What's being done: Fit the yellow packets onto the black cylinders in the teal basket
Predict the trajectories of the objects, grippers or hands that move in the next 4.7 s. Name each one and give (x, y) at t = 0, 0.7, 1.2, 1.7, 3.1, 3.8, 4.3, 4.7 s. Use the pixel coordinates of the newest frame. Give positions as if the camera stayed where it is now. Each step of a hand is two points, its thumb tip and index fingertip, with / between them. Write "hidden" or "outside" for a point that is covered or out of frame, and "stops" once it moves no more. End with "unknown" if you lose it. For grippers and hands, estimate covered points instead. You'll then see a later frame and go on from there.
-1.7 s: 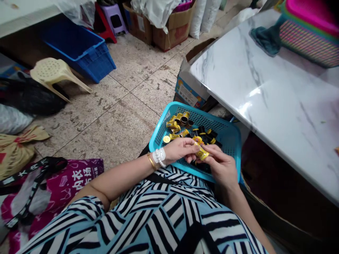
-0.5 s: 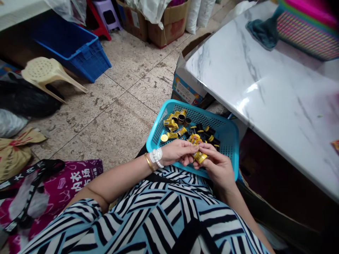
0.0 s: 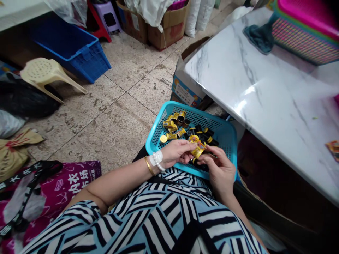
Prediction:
black cylinder with yellow cap: (198, 152) (189, 169) hidden hidden hidden hidden hidden hidden
yellow printed packet sleeve: (197, 152) (188, 169) hidden hidden hidden hidden hidden hidden
yellow printed packet sleeve: hidden (194, 141) (194, 141) (199, 143) (186, 137) (178, 135) (178, 133) (185, 135)
black cylinder with yellow cap: hidden hidden hidden hidden hidden hidden (191, 153) (194, 141)
left hand: (201, 145)/(194, 153) (189, 158)/(188, 162) (172, 149)/(172, 151) (188, 148)/(185, 151) (184, 136)/(182, 139) (177, 133)/(177, 136) (178, 132)/(175, 134) (184, 134)/(183, 137)
right hand: (204, 157)/(206, 150) (192, 174)/(191, 164) (196, 140)/(196, 134) (206, 143)/(205, 147) (188, 145)/(187, 146) (183, 160)/(182, 156) (191, 156)/(188, 152) (195, 145)/(196, 138)

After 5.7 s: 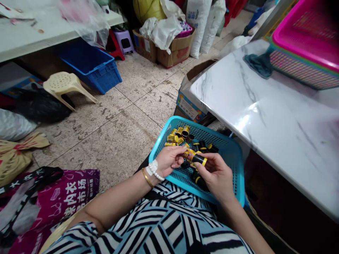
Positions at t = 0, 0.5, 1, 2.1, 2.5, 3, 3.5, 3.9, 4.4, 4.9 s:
yellow printed packet sleeve: (190, 155) (196, 155) (203, 157) (194, 178) (191, 168) (190, 170) (186, 171) (191, 171) (192, 175) (191, 176)
black cylinder with yellow cap: (199, 160) (203, 159) (207, 158) (197, 180) (194, 169) (192, 171) (188, 172) (192, 173) (193, 176) (192, 178)

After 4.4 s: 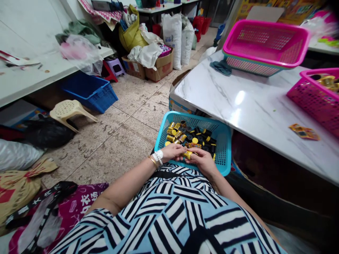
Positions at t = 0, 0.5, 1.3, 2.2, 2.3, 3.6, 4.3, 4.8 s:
yellow printed packet sleeve: hidden hidden (192, 145) (192, 152) (192, 151) (186, 147) (171, 138) (175, 138)
left hand: (188, 148)/(185, 155) (188, 148)/(187, 154) (185, 152)/(181, 139) (185, 147)/(184, 150) (186, 146)/(184, 150) (185, 141)/(183, 149) (169, 133)/(166, 139) (172, 136)/(171, 139)
right hand: (190, 155)/(188, 150) (191, 154)/(189, 153) (201, 142)/(198, 143) (196, 148)/(197, 150) (198, 147)/(198, 150) (191, 145)/(190, 149) (174, 153)/(176, 155) (188, 142)/(188, 137)

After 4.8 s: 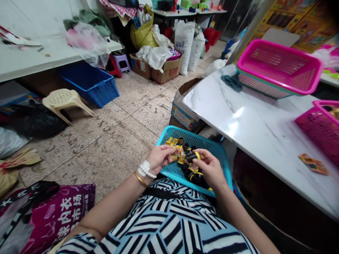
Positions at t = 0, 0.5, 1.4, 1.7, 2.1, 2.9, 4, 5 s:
yellow printed packet sleeve: (179, 151) (186, 155) (186, 154) (184, 153) (186, 155) (187, 157) stops
left hand: (176, 148)/(175, 152) (186, 153)/(184, 154) (184, 151)/(184, 153) (185, 150)/(184, 154) (185, 155)/(185, 155) (186, 156)/(186, 157) (187, 155)/(188, 160) (185, 154)/(184, 157)
right hand: (193, 159)/(194, 152) (196, 156)/(200, 154) (194, 158)/(201, 155) (193, 160)/(196, 160) (194, 161)/(192, 156) (193, 162)/(190, 156) (193, 161)/(197, 156) (194, 157)/(197, 159)

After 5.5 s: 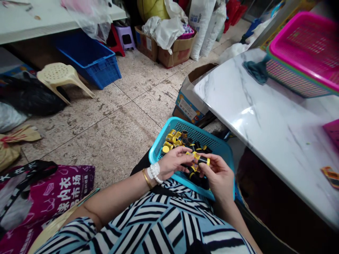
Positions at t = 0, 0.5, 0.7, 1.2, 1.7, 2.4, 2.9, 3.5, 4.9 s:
yellow printed packet sleeve: (194, 157) (193, 156) (196, 153) (218, 164) (255, 190) (284, 205) (269, 199) (229, 186) hidden
black cylinder with yellow cap: (202, 161) (202, 162) (204, 159) (224, 169) (260, 194) (290, 208) (273, 201) (230, 188) hidden
left hand: (195, 157)/(193, 153) (204, 162)/(199, 162) (210, 162)/(204, 160) (236, 174)/(226, 163) (280, 218)/(261, 184) (324, 214)/(278, 190) (303, 205)/(256, 186) (237, 178)/(225, 188) (196, 157)/(190, 156)
right hand: (200, 163)/(203, 157) (203, 168)/(206, 159) (205, 165)/(208, 155) (228, 179)/(233, 171) (269, 208)/(276, 199) (288, 219)/(303, 210) (279, 214)/(274, 195) (236, 193)/(238, 189) (199, 160)/(198, 156)

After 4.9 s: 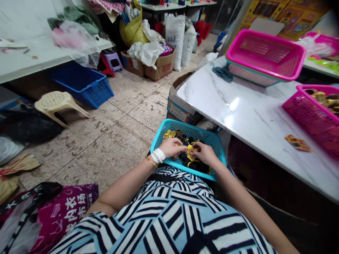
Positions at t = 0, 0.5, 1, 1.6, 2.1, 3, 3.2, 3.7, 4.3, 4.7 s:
yellow printed packet sleeve: (190, 152) (191, 152) (191, 149) (192, 150) (189, 144) (179, 143) (179, 141) (180, 145) stops
black cylinder with yellow cap: hidden hidden hidden hidden hidden hidden hidden (183, 160) (188, 156) (201, 151)
left hand: (188, 148)/(184, 149) (188, 147)/(183, 149) (189, 143)/(188, 148) (187, 145)/(187, 152) (184, 138)/(182, 143) (177, 139)/(178, 141) (177, 139)/(178, 140) (179, 141)/(178, 143) (178, 140)/(176, 143) (178, 140)/(175, 143)
right hand: (194, 153)/(193, 149) (196, 150)/(194, 151) (193, 145)/(192, 149) (196, 145)/(196, 151) (195, 139)/(194, 145) (182, 159)/(183, 154) (190, 149)/(191, 148) (181, 163)/(180, 162) (190, 151)/(184, 149) (203, 137)/(194, 146)

